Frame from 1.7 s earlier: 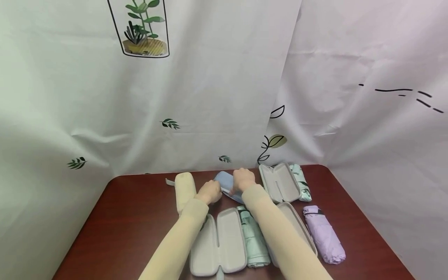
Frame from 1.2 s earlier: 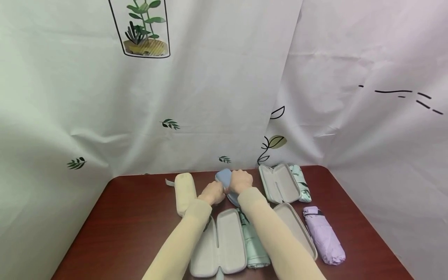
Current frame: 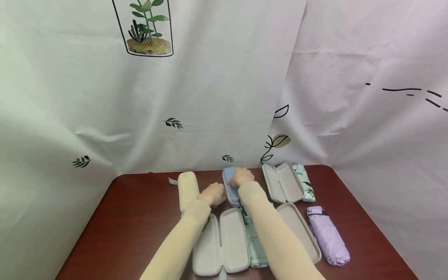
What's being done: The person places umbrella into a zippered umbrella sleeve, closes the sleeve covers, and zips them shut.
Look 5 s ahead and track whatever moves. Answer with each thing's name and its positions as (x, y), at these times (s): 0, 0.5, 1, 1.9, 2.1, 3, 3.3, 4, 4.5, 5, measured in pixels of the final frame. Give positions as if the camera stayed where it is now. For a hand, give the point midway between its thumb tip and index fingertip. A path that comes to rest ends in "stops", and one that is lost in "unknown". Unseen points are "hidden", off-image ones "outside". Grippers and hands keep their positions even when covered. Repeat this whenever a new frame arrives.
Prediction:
left hand: (219, 202) (216, 206) (219, 206) (213, 204) (213, 203) (213, 201) (214, 200) (213, 198) (213, 191) (210, 192)
right hand: (230, 182) (232, 178) (228, 183) (239, 190) (238, 190) (232, 190) (230, 189) (230, 189) (228, 185) (227, 182)

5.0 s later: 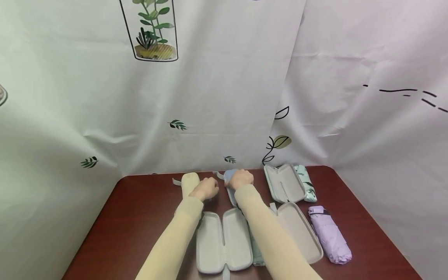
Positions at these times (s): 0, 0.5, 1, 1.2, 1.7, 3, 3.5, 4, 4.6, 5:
mint folded umbrella with dark pattern: (306, 184) (306, 184) (306, 184) (306, 184) (306, 184) hidden (305, 184) (309, 171) (290, 169) (289, 175)
left hand: (213, 192) (213, 191) (225, 183) (235, 181) (255, 178) (268, 185) (264, 187) stops
right hand: (229, 183) (229, 182) (249, 176) (262, 173) (290, 168) unknown

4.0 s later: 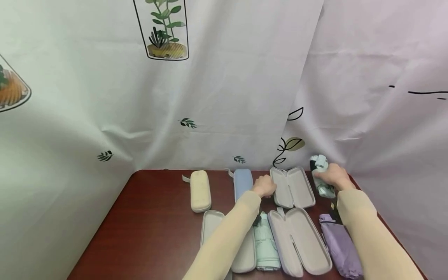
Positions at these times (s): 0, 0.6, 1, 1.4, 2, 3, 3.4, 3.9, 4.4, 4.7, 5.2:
mint folded umbrella with dark pattern: (323, 177) (302, 173) (300, 179) (300, 186) (302, 189) stops
right hand: (321, 174) (302, 169) (300, 178) (301, 185) (301, 188) (299, 192) (300, 189) (301, 188) (307, 188) (313, 194) (313, 196)

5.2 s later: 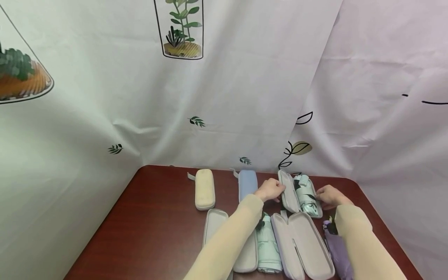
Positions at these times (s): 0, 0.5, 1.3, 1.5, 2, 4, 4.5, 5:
left hand: (281, 192) (290, 187) (303, 197) (303, 199) (303, 200) (286, 210) stops
right hand: (317, 200) (317, 200) (316, 195) (313, 193) (312, 191) (303, 187) (303, 186) unknown

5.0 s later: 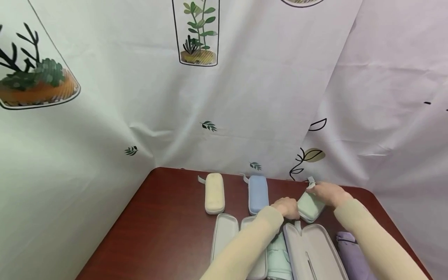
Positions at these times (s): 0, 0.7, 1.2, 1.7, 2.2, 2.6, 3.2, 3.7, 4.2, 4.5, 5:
left hand: (295, 218) (288, 212) (285, 203) (285, 204) (286, 207) (289, 208) (294, 210) (289, 212) (287, 212) (286, 211) (280, 207)

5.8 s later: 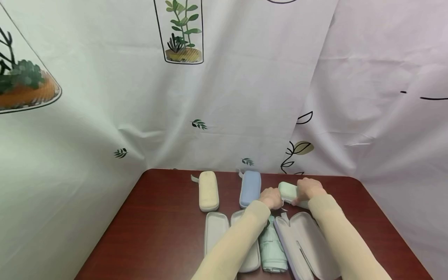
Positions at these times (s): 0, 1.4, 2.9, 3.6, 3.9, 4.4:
left hand: (277, 205) (273, 200) (248, 183) (217, 196) (208, 204) (206, 221)
right hand: (297, 201) (294, 194) (293, 188) (265, 219) (259, 231) (261, 244)

